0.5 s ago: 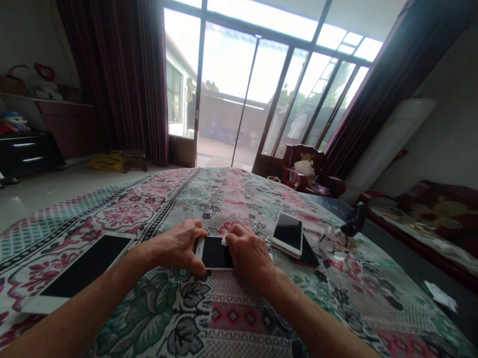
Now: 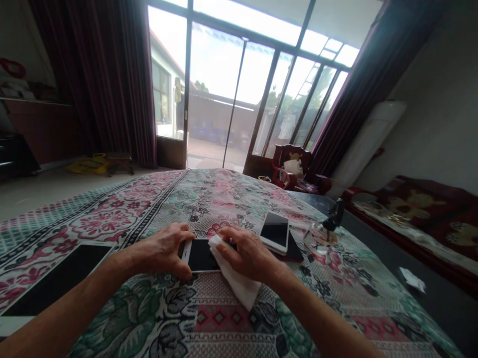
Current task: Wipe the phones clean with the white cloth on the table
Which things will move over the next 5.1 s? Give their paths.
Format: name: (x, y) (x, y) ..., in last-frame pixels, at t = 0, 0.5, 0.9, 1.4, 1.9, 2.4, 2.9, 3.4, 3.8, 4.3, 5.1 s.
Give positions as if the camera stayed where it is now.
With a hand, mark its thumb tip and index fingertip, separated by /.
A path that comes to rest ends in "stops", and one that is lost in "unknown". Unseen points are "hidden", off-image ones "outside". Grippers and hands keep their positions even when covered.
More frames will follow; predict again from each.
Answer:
white cloth: (238, 276) (236, 267) stops
left hand: (188, 276)/(197, 246) (187, 272)/(197, 247) (187, 270)/(200, 244) (184, 269)/(198, 241) (183, 267)/(197, 239) (187, 270)/(199, 241) (187, 270)/(198, 240) (188, 271)/(198, 241) (188, 270)/(198, 241) (183, 269)/(195, 239) (184, 270)/(196, 241)
right hand: (217, 249)/(216, 244) (242, 231)/(238, 233) (256, 241)/(257, 240) (269, 248)/(268, 249) (278, 249)/(273, 250) (266, 231)/(272, 211) (271, 230)/(273, 212) (270, 233)/(269, 210) (272, 236)/(266, 212) (272, 238)/(269, 212) (268, 230)/(275, 213)

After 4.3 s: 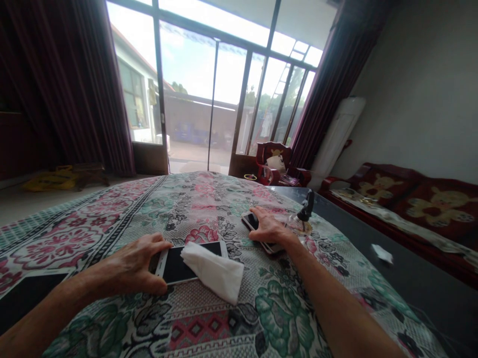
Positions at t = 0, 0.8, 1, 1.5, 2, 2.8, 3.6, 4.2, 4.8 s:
white cloth: (215, 271) (215, 271) (215, 271) (215, 271) (216, 273) (195, 253) (188, 248) (182, 252) (214, 244)
left hand: (159, 283)/(173, 248) (159, 284)/(174, 250) (161, 284)/(174, 249) (163, 284)/(174, 249) (164, 289)/(172, 257) (158, 289)/(171, 254) stops
right hand: (253, 236)/(250, 210) (249, 228)/(255, 210) (249, 228)/(256, 209) (251, 232)/(256, 209) (210, 245)/(205, 234) (198, 254)/(189, 256) (192, 249)/(182, 257) (187, 255)/(176, 261) (216, 244)/(209, 252)

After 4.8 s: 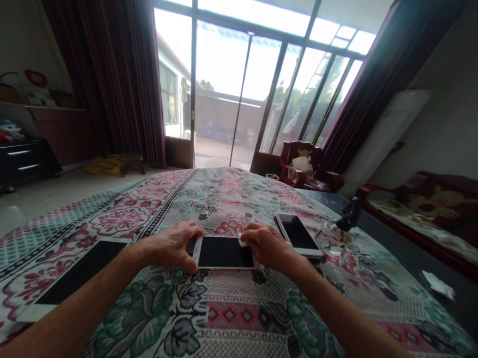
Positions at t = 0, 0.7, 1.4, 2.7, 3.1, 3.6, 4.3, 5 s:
white cloth: (243, 240) (248, 238) (254, 240) (251, 244) (253, 259) (249, 241) stops
left hand: (195, 270)/(203, 244) (195, 269)/(204, 242) (193, 269)/(202, 243) (205, 266)/(209, 240) stops
right hand: (247, 239)/(240, 247) (254, 238)/(245, 243) (264, 239)/(254, 244) (258, 245)/(254, 256) (262, 261)/(255, 272) (257, 243)/(253, 253) stops

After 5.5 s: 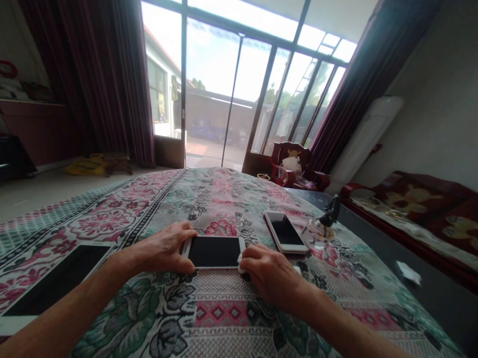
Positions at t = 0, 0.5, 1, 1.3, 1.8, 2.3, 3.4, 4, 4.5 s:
white cloth: (241, 265) (235, 243) (231, 241) (227, 251) (224, 239) (215, 245) (202, 249) (207, 243) (204, 242)
left hand: (194, 269)/(200, 240) (193, 268)/(199, 242) (193, 268)/(198, 240) (193, 269)/(199, 243) (192, 268)/(199, 241) (193, 269)/(198, 245) (180, 266)/(192, 234) (188, 273)/(200, 238) (188, 274)/(200, 239)
right hand: (249, 266)/(244, 277) (242, 246)/(236, 252) (238, 243)/(232, 249) (234, 255)/(226, 262) (228, 239)/(222, 245) (223, 250)/(212, 253) (209, 252)/(199, 258) (214, 242)/(206, 247) (211, 242)/(203, 246)

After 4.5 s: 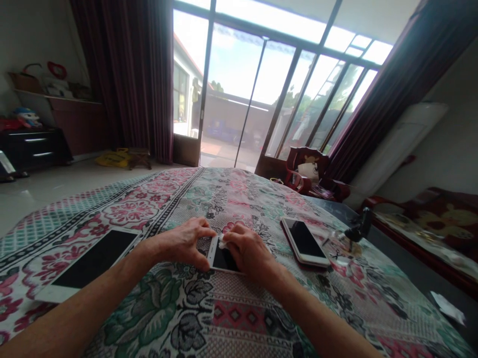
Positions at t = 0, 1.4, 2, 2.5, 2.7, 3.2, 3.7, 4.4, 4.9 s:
white cloth: (223, 242) (217, 242) (210, 261) (215, 255) (214, 256) (220, 245) (221, 250) (218, 261) (217, 272)
left hand: (206, 271)/(217, 238) (204, 268)/(214, 239) (203, 266)/(214, 243) (197, 262)/(215, 239) (199, 274)/(216, 240) (208, 270)/(218, 239) stops
right hand: (229, 242)/(221, 245) (223, 245)/(214, 245) (215, 261)/(208, 262) (219, 257)/(216, 257) (219, 258)/(215, 258) (227, 246)/(218, 244) (226, 252)/(220, 254) (225, 262)/(218, 267) (224, 270)/(215, 276)

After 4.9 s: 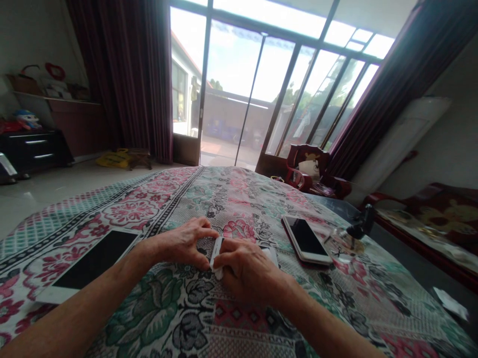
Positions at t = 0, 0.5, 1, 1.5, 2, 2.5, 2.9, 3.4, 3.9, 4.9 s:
white cloth: (218, 271) (217, 271) (228, 271) (231, 273) (222, 274) (245, 258) (247, 272) (252, 273) stops
right hand: (225, 269)/(216, 275) (224, 269)/(215, 275) (236, 269)/(227, 276) (240, 272)/(229, 279) (231, 273)/(221, 276) (254, 259)/(244, 260) (254, 272)/(242, 277) (257, 272)/(245, 277) (258, 275)/(246, 282) (259, 273)/(247, 278)

